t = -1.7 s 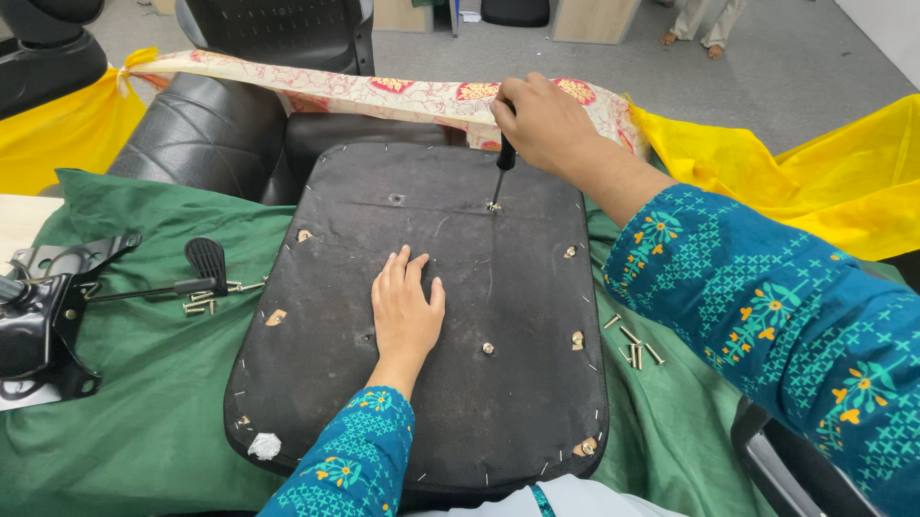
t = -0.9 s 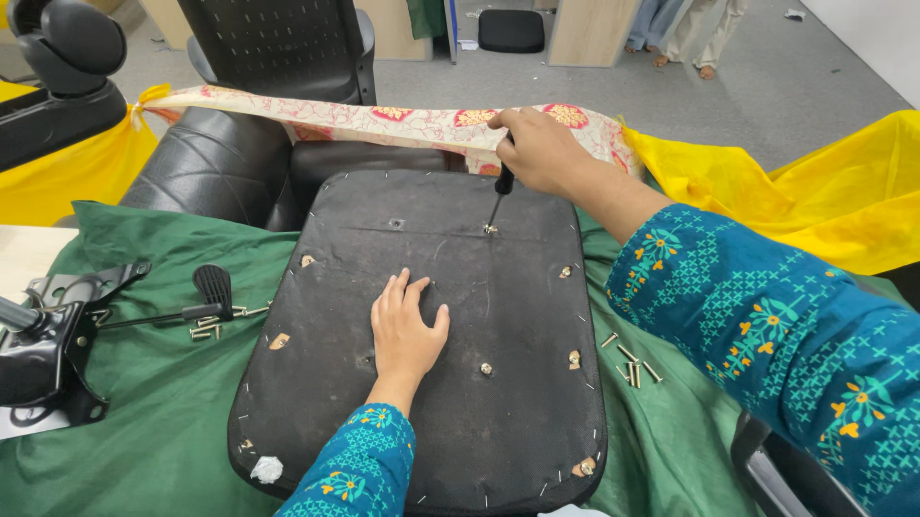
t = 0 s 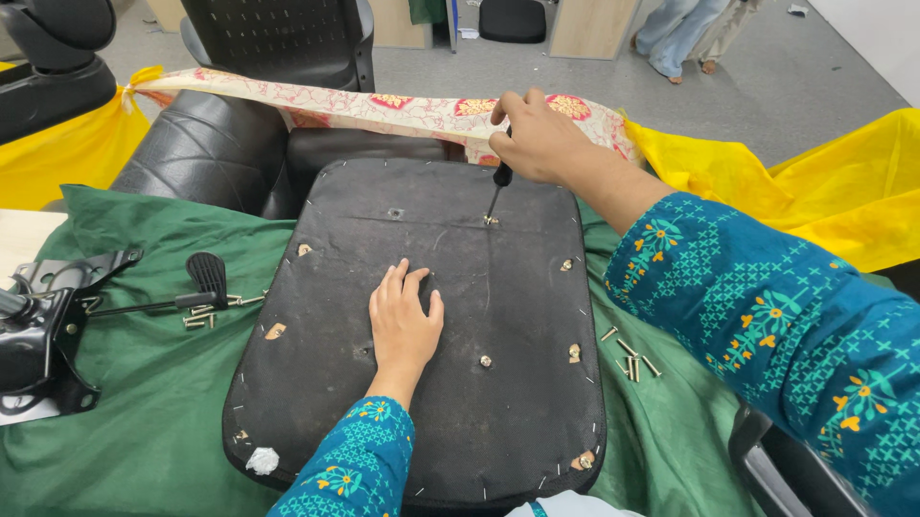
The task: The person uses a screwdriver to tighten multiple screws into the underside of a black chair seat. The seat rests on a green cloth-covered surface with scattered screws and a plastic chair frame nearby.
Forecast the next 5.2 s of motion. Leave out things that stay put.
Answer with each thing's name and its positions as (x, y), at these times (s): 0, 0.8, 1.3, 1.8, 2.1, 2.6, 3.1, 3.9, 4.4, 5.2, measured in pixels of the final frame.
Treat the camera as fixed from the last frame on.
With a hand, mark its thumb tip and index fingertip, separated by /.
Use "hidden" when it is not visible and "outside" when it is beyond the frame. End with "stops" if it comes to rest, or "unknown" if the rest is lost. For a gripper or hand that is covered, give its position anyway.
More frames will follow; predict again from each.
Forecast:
right hand: (503, 137)/(506, 118) (498, 139)/(505, 123) (496, 140)/(501, 126) (491, 142)/(496, 120) (499, 145)/(502, 118) (485, 145)/(497, 126) (488, 131)/(508, 127) (497, 130)/(504, 115) (490, 141)/(503, 134) (504, 144)/(514, 124)

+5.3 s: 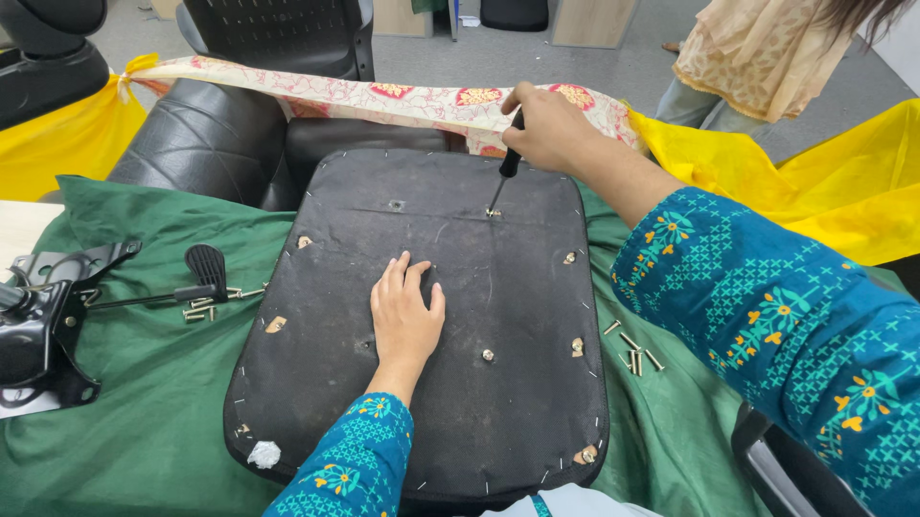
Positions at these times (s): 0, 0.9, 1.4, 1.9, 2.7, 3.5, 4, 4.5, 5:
right hand: (508, 132)/(512, 108) (510, 125)/(522, 122) (502, 123)/(506, 121) (517, 120)/(522, 114) (515, 120)/(522, 116) (517, 128)/(515, 112) (519, 122)/(537, 118) (520, 120)/(543, 120) (522, 120)/(544, 119)

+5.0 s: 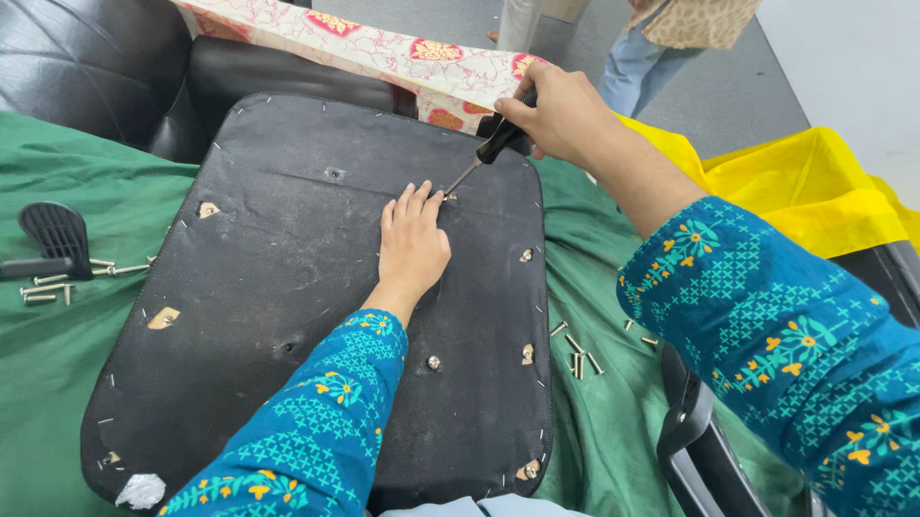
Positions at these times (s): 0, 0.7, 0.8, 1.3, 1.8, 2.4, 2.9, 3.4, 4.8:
left hand: (438, 228)/(437, 190) (461, 189)/(451, 193) (460, 189)/(449, 193) (460, 189)/(451, 192) (465, 185)/(454, 188) (461, 182)/(453, 187) (458, 186)/(457, 190) (459, 187)/(455, 184) (456, 189)/(449, 186)
right hand: (501, 104)/(525, 106) (498, 114)/(510, 77) (513, 114)/(508, 75) (494, 104)/(506, 83) (500, 101)/(512, 78) (499, 102)/(501, 81) (505, 105)/(492, 78) (494, 91)/(534, 108) (499, 103)/(536, 105)

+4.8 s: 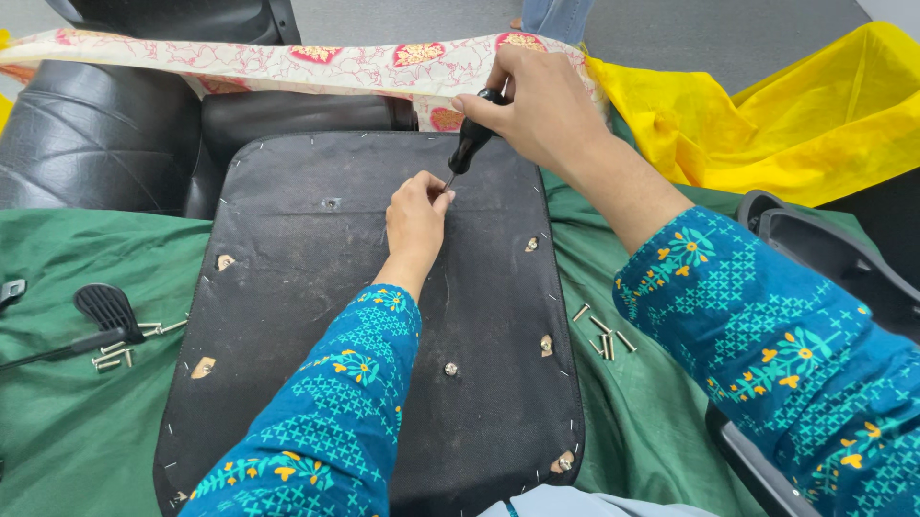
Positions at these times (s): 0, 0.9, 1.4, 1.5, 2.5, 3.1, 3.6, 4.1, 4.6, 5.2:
black-handled screwdriver: (467, 146) (466, 151) (466, 151) (468, 154) (532, 217) (502, 243) (503, 246) (503, 253) stops
left hand: (449, 193)/(442, 192) (447, 197)/(441, 195) (448, 197)/(441, 197) (449, 197)/(442, 197) (446, 212)/(439, 200) (445, 215)/(428, 198) (447, 225)/(435, 203) (452, 227)/(437, 209) (447, 233)/(433, 203) (451, 226)/(428, 191)
right hand: (464, 104)/(502, 97) (469, 117)/(480, 86) (462, 116)/(498, 99) (467, 125)/(480, 91) (539, 234)/(528, 236) (512, 266)/(510, 262) (510, 270)/(509, 262) (505, 282)/(511, 260) stops

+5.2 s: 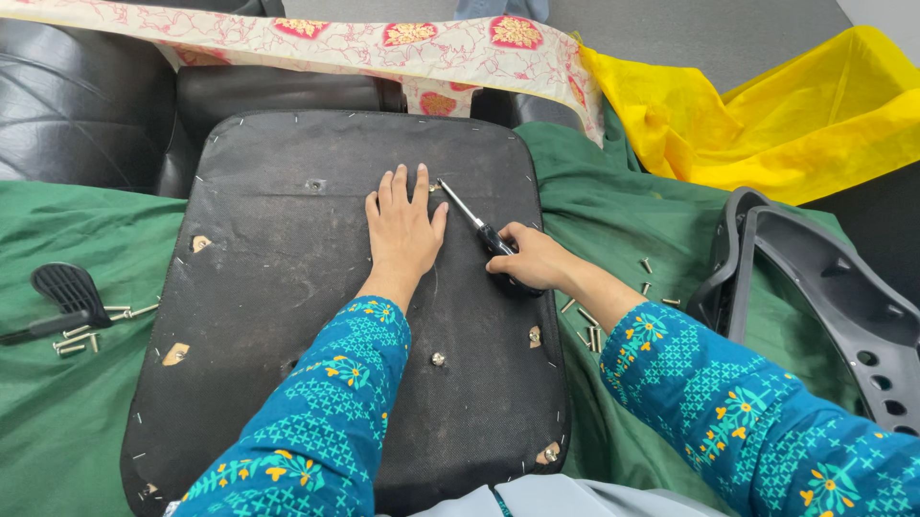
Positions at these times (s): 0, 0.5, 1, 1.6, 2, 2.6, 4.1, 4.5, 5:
left hand: (443, 206)/(421, 168) (443, 210)/(429, 185) (450, 210)/(423, 173) (449, 214)/(435, 186) (449, 215)/(431, 185) (454, 218)/(430, 184) (456, 215)/(428, 179) (457, 213)/(427, 174) (451, 220)/(424, 183)

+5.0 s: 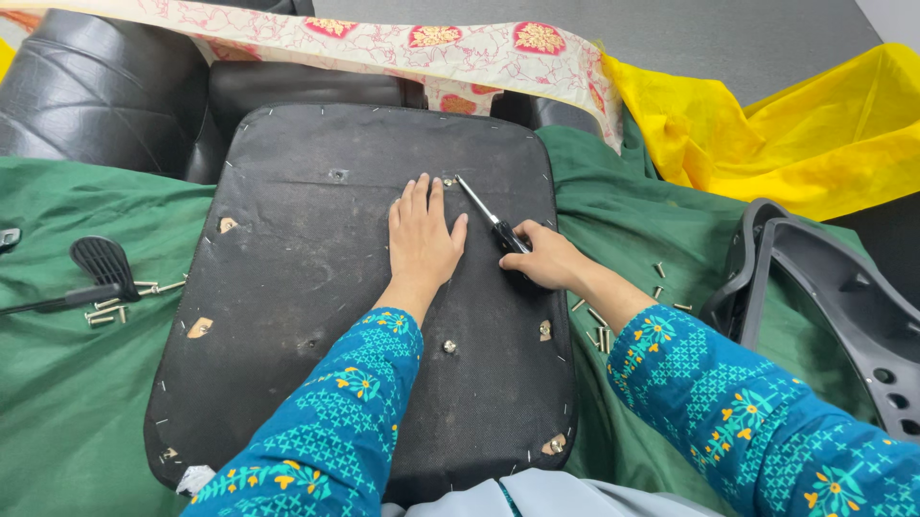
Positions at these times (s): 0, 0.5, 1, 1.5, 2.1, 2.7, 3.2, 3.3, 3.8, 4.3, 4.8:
black-handled screwdriver: (502, 230) (515, 249) (517, 276) (509, 301) (514, 328) (510, 331) (493, 330) (489, 340) (484, 330) (480, 335) (477, 355)
silver screw: (448, 346) (448, 346) (448, 346) (461, 348) (463, 376) (464, 379) (462, 379) (460, 386) (457, 381) (455, 383) (455, 390)
left hand: (462, 217)/(435, 179) (448, 266)/(422, 226) (446, 320)/(428, 283) (465, 343)/(456, 333) (462, 346)/(455, 336) (460, 348)/(455, 335) (460, 347)/(452, 337) (461, 347)/(449, 339) stops
right hand: (503, 262)/(515, 238) (513, 274)/(524, 263) (518, 307)/(534, 286) (525, 319)/(531, 276) (516, 320)/(533, 260) (512, 327)/(524, 270) (506, 294)/(499, 244) (496, 300)/(485, 252) (479, 287)/(475, 265) (495, 295)/(471, 261) (487, 303)/(454, 278)

